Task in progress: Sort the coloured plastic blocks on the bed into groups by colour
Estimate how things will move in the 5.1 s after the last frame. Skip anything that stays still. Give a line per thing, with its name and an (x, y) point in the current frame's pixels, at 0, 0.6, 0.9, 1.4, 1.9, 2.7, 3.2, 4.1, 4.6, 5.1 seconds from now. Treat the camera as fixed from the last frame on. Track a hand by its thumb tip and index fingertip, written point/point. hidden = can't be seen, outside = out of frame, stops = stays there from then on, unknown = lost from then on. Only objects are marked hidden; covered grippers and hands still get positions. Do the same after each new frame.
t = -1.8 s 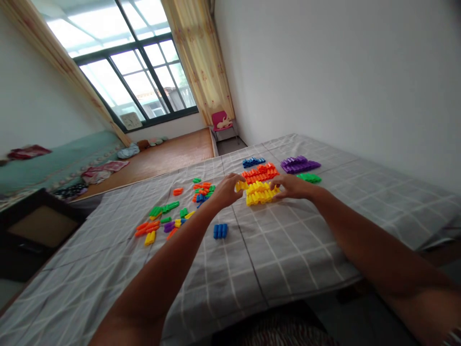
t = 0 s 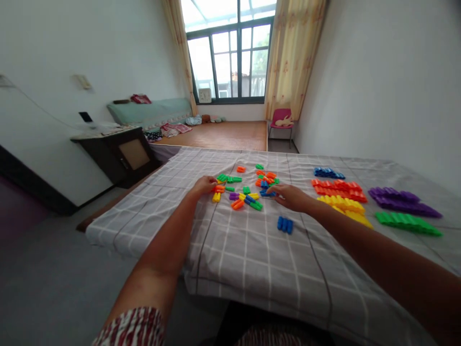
yellow plastic block: (218, 183) (226, 184) (226, 184) (256, 172) (354, 183) (363, 201) (356, 200) hidden hidden hidden
yellow plastic block: (217, 197) (217, 197) (217, 197) (218, 198) (231, 184) (347, 197) (339, 196) hidden hidden hidden
green plastic block: (235, 180) (235, 180) (235, 180) (235, 180) (235, 180) (235, 180) (235, 180) (235, 180) (244, 181) (273, 174)
left hand: (214, 185)/(216, 184) (223, 184)/(224, 180) (216, 181)/(220, 179) (217, 204)/(223, 197) (232, 191)/(234, 184) (343, 215)/(345, 205) (331, 201)/(330, 195) (233, 191)/(235, 190) (233, 188)/(237, 187) (229, 181)/(232, 178)
right hand: (274, 199)/(267, 196) (231, 184)/(224, 178) (233, 182)/(224, 180) (253, 178)/(252, 171) (352, 187)/(346, 180) (367, 206)/(365, 204) (365, 210)/(362, 204) (264, 190)/(258, 189) (246, 187)/(243, 180) (272, 176)/(274, 174)

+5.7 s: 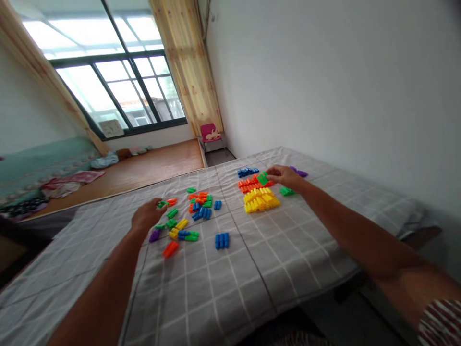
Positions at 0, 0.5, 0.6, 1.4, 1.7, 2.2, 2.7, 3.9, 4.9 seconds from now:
green plastic block: (263, 179) (308, 182) (307, 182) (311, 181) (314, 184) (314, 184) (314, 184) (314, 184) hidden
green plastic block: (161, 205) (264, 178) (282, 178) (305, 180) (304, 180) hidden hidden hidden hidden
green plastic block: hidden hidden hidden hidden hidden (208, 205) (208, 205) (213, 197) (311, 177)
left hand: (167, 206)/(162, 201) (265, 182)/(264, 175) (283, 182)/(281, 175) (309, 183)/(306, 177) (308, 181)/(303, 175) (204, 191)/(205, 188) (187, 221)/(190, 217) (185, 219)/(190, 214) (264, 180)/(264, 175)
right hand: (266, 179)/(266, 175) (311, 180)/(311, 179) (310, 180)/(310, 180) (312, 177)/(311, 180) (312, 175)/(312, 180) (321, 169)/(317, 175) (231, 193)/(226, 190) (216, 201)/(213, 199) (313, 174)/(315, 175)

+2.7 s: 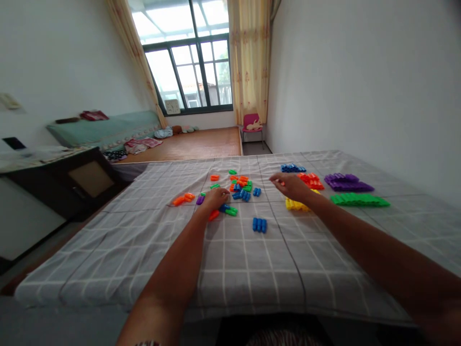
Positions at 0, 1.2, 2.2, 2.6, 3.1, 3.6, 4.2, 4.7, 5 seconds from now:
green plastic block: (247, 188) (254, 182) (374, 192) (365, 189) (353, 194) (353, 195) (353, 195) hidden hidden
green plastic block: hidden hidden (311, 175) (354, 189) (357, 190) (358, 190) (350, 194) hidden hidden
left hand: (227, 195)/(229, 193) (227, 192)/(231, 190) (316, 179)/(317, 173) (360, 196)/(362, 187) (364, 198)/(365, 190) (368, 195)/(365, 190) (239, 178)/(239, 178) (227, 210)/(232, 205) (229, 207)/(231, 203)
right hand: (276, 181)/(271, 178) (258, 185)/(254, 182) (383, 188)/(385, 191) (380, 189)/(380, 189) (373, 191)/(374, 191) (377, 190)/(378, 190) (370, 177)/(370, 179) (269, 197)/(267, 195) (234, 210)/(231, 201)

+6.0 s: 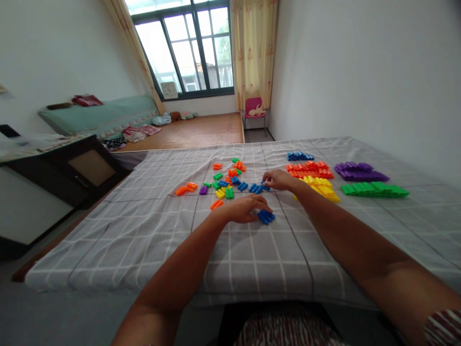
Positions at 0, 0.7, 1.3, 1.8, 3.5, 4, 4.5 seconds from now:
blue three-tube block: (266, 216) (258, 200) (248, 196) (253, 187) (279, 156) (283, 158) (283, 158)
blue plastic block: (265, 186) (265, 186) (267, 192) (276, 186) (308, 154) stops
left hand: (256, 217)/(272, 216) (255, 197)/(254, 194) (254, 199)/(252, 192) (253, 193)/(253, 186) (276, 160)/(277, 155) (276, 153)/(272, 148) (229, 178)/(236, 176)
right hand: (265, 185)/(264, 183) (264, 183)/(263, 184) (269, 195)/(265, 188) (282, 193)/(272, 186) (309, 153)/(304, 147) (304, 146)/(300, 143) (260, 194)/(248, 190)

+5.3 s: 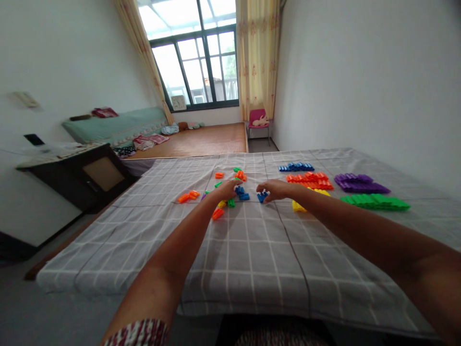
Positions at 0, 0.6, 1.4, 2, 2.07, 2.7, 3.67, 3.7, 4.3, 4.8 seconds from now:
blue plastic block: (262, 197) (287, 168) (314, 158) (304, 163) (304, 163) (304, 163) hidden hidden hidden hidden
blue plastic block: (239, 190) (258, 170) (296, 162) (291, 164) (291, 164) (291, 164) hidden hidden hidden hidden
blue plastic block: (244, 197) (244, 197) (244, 197) (244, 197) (244, 197) (244, 197) (260, 193) (263, 190) (312, 158) (306, 160)
blue plastic block: (223, 191) (223, 191) (223, 191) (223, 191) (223, 191) (223, 191) (228, 193) (228, 191) (263, 170) (281, 165)
left hand: (235, 193)/(244, 185) (256, 174)/(258, 168) (295, 164)/(297, 159) (285, 161)/(286, 155) (280, 161)/(280, 156) (212, 190)/(221, 187) (223, 196)/(231, 194) (224, 196)/(231, 194) (259, 175)/(262, 171) (279, 170)/(282, 161)
right hand: (266, 203)/(257, 194) (292, 174)/(286, 169) (316, 161)/(311, 157) (310, 164)/(303, 159) (310, 162)/(304, 157) (258, 192)/(248, 191) (265, 198)/(255, 193) (267, 197)/(257, 191) (313, 163)/(307, 156) (309, 162)/(302, 153)

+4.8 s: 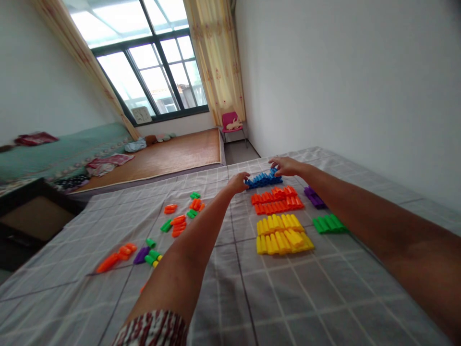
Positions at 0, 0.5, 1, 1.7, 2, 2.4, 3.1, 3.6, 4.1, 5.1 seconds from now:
small orange plastic block: hidden hidden (198, 215) (216, 234) (242, 274) (242, 274) (242, 273) (212, 244) (216, 248) (212, 245)
orange plastic block: (196, 205) (196, 205) (196, 205) (194, 210) (173, 222) (179, 234) (215, 229) (272, 177) (273, 184) (268, 196)
orange plastic block: hidden hidden (181, 224) (181, 230) (171, 228) (178, 235) (205, 229) stops
left hand: (247, 187)/(250, 176) (234, 190)/(237, 179) (167, 230)/(174, 220) (172, 236)/(176, 232) (167, 227)/(169, 226) (169, 232)/(176, 231) (235, 288)/(238, 276) (204, 257)/(211, 247) (208, 259)/(214, 251) (208, 256)/(211, 248)
right hand: (277, 175)/(268, 164) (275, 174)/(266, 164) (224, 222)/(214, 214) (197, 214)/(199, 211) (179, 233)/(164, 218) (188, 236)/(175, 230) (219, 240)/(211, 225) (269, 183)/(268, 176) (271, 189)/(271, 184) (268, 197)/(261, 187)

